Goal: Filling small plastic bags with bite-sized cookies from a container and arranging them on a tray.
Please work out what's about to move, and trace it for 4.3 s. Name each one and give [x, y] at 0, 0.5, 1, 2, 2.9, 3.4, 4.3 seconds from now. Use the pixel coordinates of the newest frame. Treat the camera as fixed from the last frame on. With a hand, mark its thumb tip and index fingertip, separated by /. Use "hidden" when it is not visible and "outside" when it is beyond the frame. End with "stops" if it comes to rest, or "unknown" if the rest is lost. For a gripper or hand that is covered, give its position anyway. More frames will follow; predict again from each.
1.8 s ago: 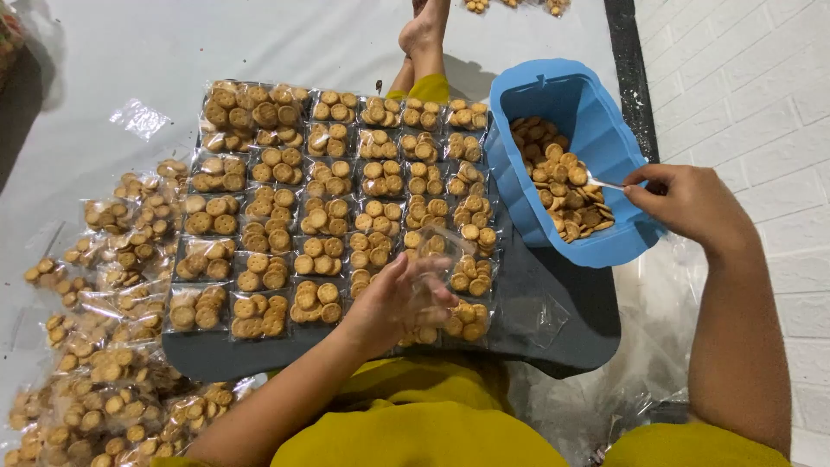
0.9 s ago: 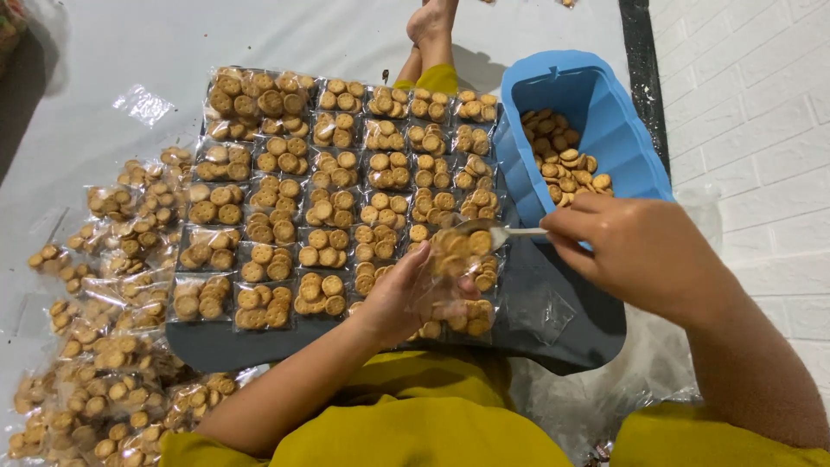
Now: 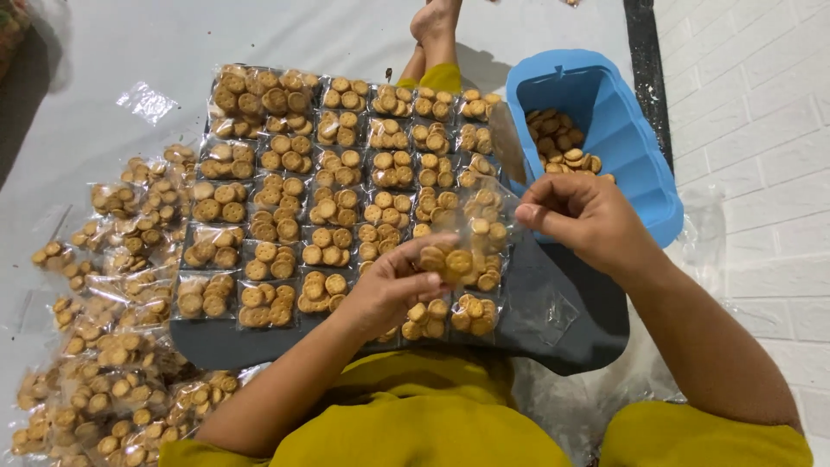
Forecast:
metal spoon: [514, 175] [616, 126] [614, 198] [616, 201] [514, 189] [602, 164] [576, 156]
small clear cookie bag: [464, 243] [441, 216] [437, 228] [437, 244] [419, 226] [401, 211] [405, 219]
left hand: [440, 277]/[453, 234] [417, 258]/[417, 238] [405, 261]/[413, 218] [413, 254]/[422, 228] [411, 250]/[413, 228] [380, 228]/[374, 225] [376, 229]/[385, 194]
right hand: [527, 210]/[523, 220] [650, 156]/[640, 149] [634, 206]/[644, 213] [645, 215]/[653, 213] [604, 196]/[621, 188] [662, 178]/[684, 179] [594, 165]/[605, 171]

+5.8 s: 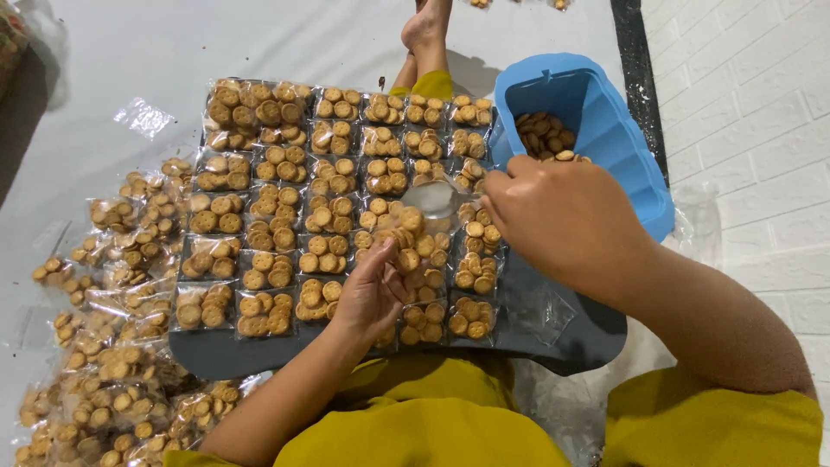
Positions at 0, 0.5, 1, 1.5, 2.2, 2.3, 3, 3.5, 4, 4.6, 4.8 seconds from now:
metal spoon: [454, 197] [612, 148] [563, 171] stops
small clear cookie bag: [412, 233] [381, 199] [404, 226] [455, 263] [455, 275] [453, 272] [446, 284] [429, 253] [448, 259] [329, 103] [333, 106]
left hand: [389, 241]/[402, 238] [355, 225]/[367, 196] [380, 245]/[390, 215] [436, 274]/[438, 256] [447, 282]/[446, 261] [446, 278]/[443, 262] [451, 309]/[449, 246] [433, 270]/[422, 232] [437, 282]/[419, 232] [326, 113]/[299, 80] [328, 105]/[308, 79]
right hand: [494, 194]/[513, 197] [674, 154]/[699, 155] [604, 200]/[617, 179] [459, 275]/[461, 255] [470, 276]/[468, 270] [464, 286]/[465, 273] [476, 282]/[468, 297] [446, 284]/[439, 260] [450, 279]/[468, 253] [471, 286]/[479, 240] [483, 286]/[494, 242]

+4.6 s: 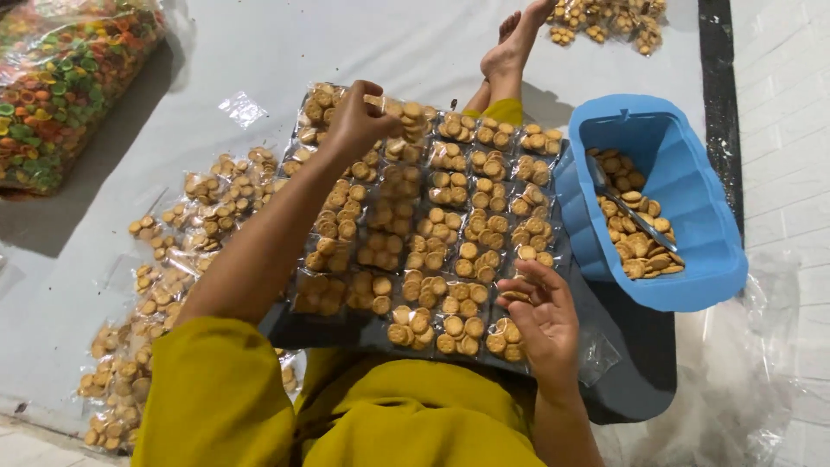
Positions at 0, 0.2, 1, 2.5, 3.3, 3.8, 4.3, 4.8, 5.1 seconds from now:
small clear cookie bag: [403, 117] [406, 120] [414, 129] stops
small clear cookie bag: hidden hidden hidden [496, 291] [472, 309] [482, 300] [482, 308] [492, 306] [485, 300]
left hand: [399, 125]/[380, 93] [401, 118]/[387, 92] [419, 215]/[426, 181] [479, 310]/[483, 309] [471, 304]/[473, 301] [467, 310]/[472, 303] [449, 296]/[458, 294] [451, 294]/[462, 290] [474, 342]/[472, 266]
right hand: [514, 307]/[528, 263] [525, 310]/[543, 268] [583, 336]/[597, 313] [508, 317]/[516, 274] [495, 327]/[536, 287] [480, 312]/[482, 306] [490, 318]/[496, 308] [469, 332]/[488, 305] [476, 324]/[489, 294]

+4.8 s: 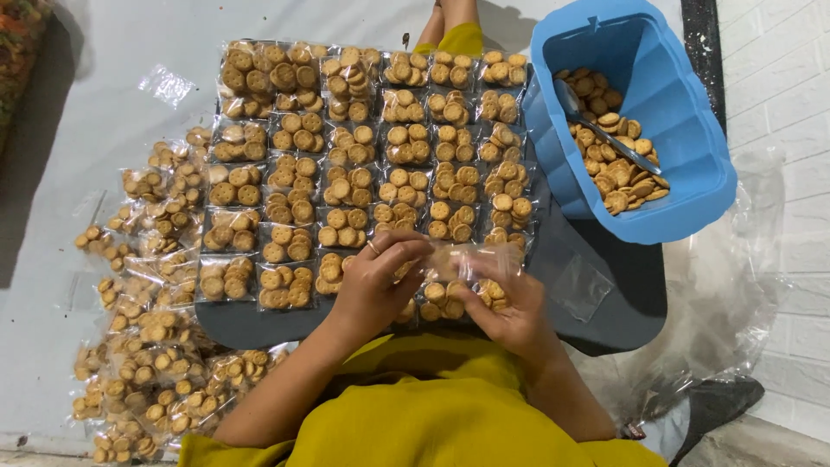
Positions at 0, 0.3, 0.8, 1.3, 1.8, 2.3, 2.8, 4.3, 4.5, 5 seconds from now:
metal spoon: [600, 132] [600, 132] [600, 132] [600, 132] [600, 132] [599, 125] [625, 93] [570, 198] [536, 204] [496, 202]
small clear cookie bag: [467, 263] [458, 260] [469, 279] [463, 285] [449, 254] [440, 243] [436, 241] [450, 244] [449, 250] [459, 265]
left hand: [421, 258]/[431, 252] [450, 307]/[437, 225] [460, 302]/[469, 245] [455, 299]/[465, 244] [417, 250]/[456, 245] [405, 234]/[450, 244] [402, 239]/[442, 231] [429, 235]/[465, 239] [434, 238]/[469, 242] [432, 236]/[485, 257]
right hand: [446, 294]/[461, 264] [452, 286]/[461, 253] [439, 301]/[441, 282] [442, 305]/[439, 273] [529, 265]/[552, 217] [630, 157]/[634, 143] [660, 115]/[654, 105] [613, 205]/[624, 208] [574, 204]/[600, 206] [523, 225]/[535, 179]

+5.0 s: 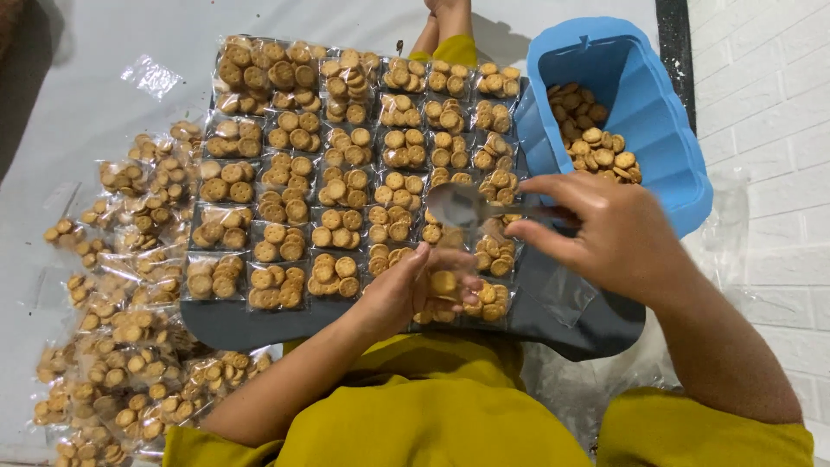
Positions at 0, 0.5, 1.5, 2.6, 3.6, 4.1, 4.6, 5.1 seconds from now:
metal spoon: [488, 209] [497, 212] [605, 163] [617, 177] [540, 231] [537, 219] [519, 234] [525, 245]
small clear cookie bag: [449, 270] [459, 241] [441, 238] [445, 238] [441, 253] [447, 259] [449, 270] [458, 277]
left hand: [423, 241]/[474, 263] [441, 259]/[443, 237] [412, 239]/[425, 228] [419, 236]/[437, 221] [433, 252]/[436, 250] [436, 259]/[445, 262] [439, 264]/[452, 268] [444, 274]/[458, 266]
right hand: [514, 232]/[524, 188] [522, 234]/[512, 223] [629, 172]/[636, 166] [641, 185]/[652, 188] [582, 238]/[581, 230] [576, 225]/[575, 218] [559, 241]/[564, 234] [564, 250]/[574, 242]

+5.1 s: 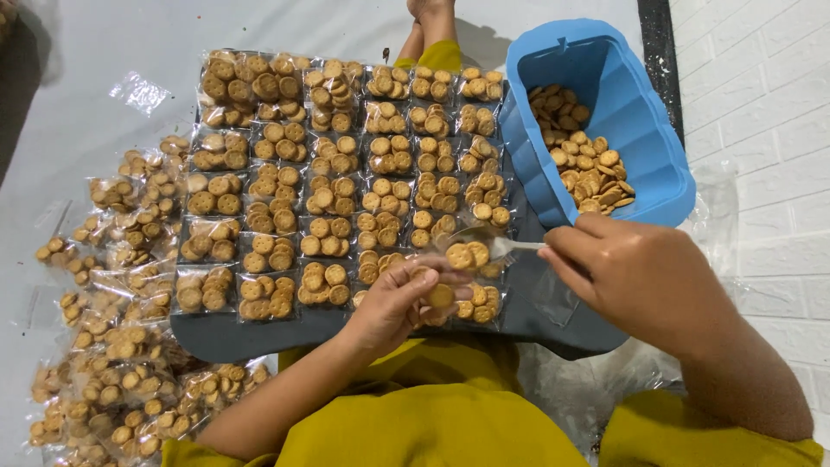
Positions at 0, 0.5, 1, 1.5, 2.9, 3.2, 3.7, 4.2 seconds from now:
metal spoon: [511, 245] [576, 193] [622, 180] [606, 194] [509, 229] [554, 196] [631, 157] [596, 178]
small clear cookie bag: [449, 279] [424, 240] [428, 238] [429, 244] [457, 271] [435, 251] stops
left hand: [435, 276]/[449, 268] [418, 268]/[423, 215] [400, 259]/[423, 221] [397, 250]/[428, 223] [428, 278]/[448, 250] [422, 273]/[436, 236] [410, 274]/[429, 229] [408, 252]/[430, 233]
right hand: [551, 249]/[560, 241] [628, 208]/[647, 199] [667, 192]/[669, 196] [632, 198]/[639, 199] [553, 234]/[577, 244] [609, 203]/[617, 196] [675, 169]/[692, 165] [624, 188]/[637, 188]

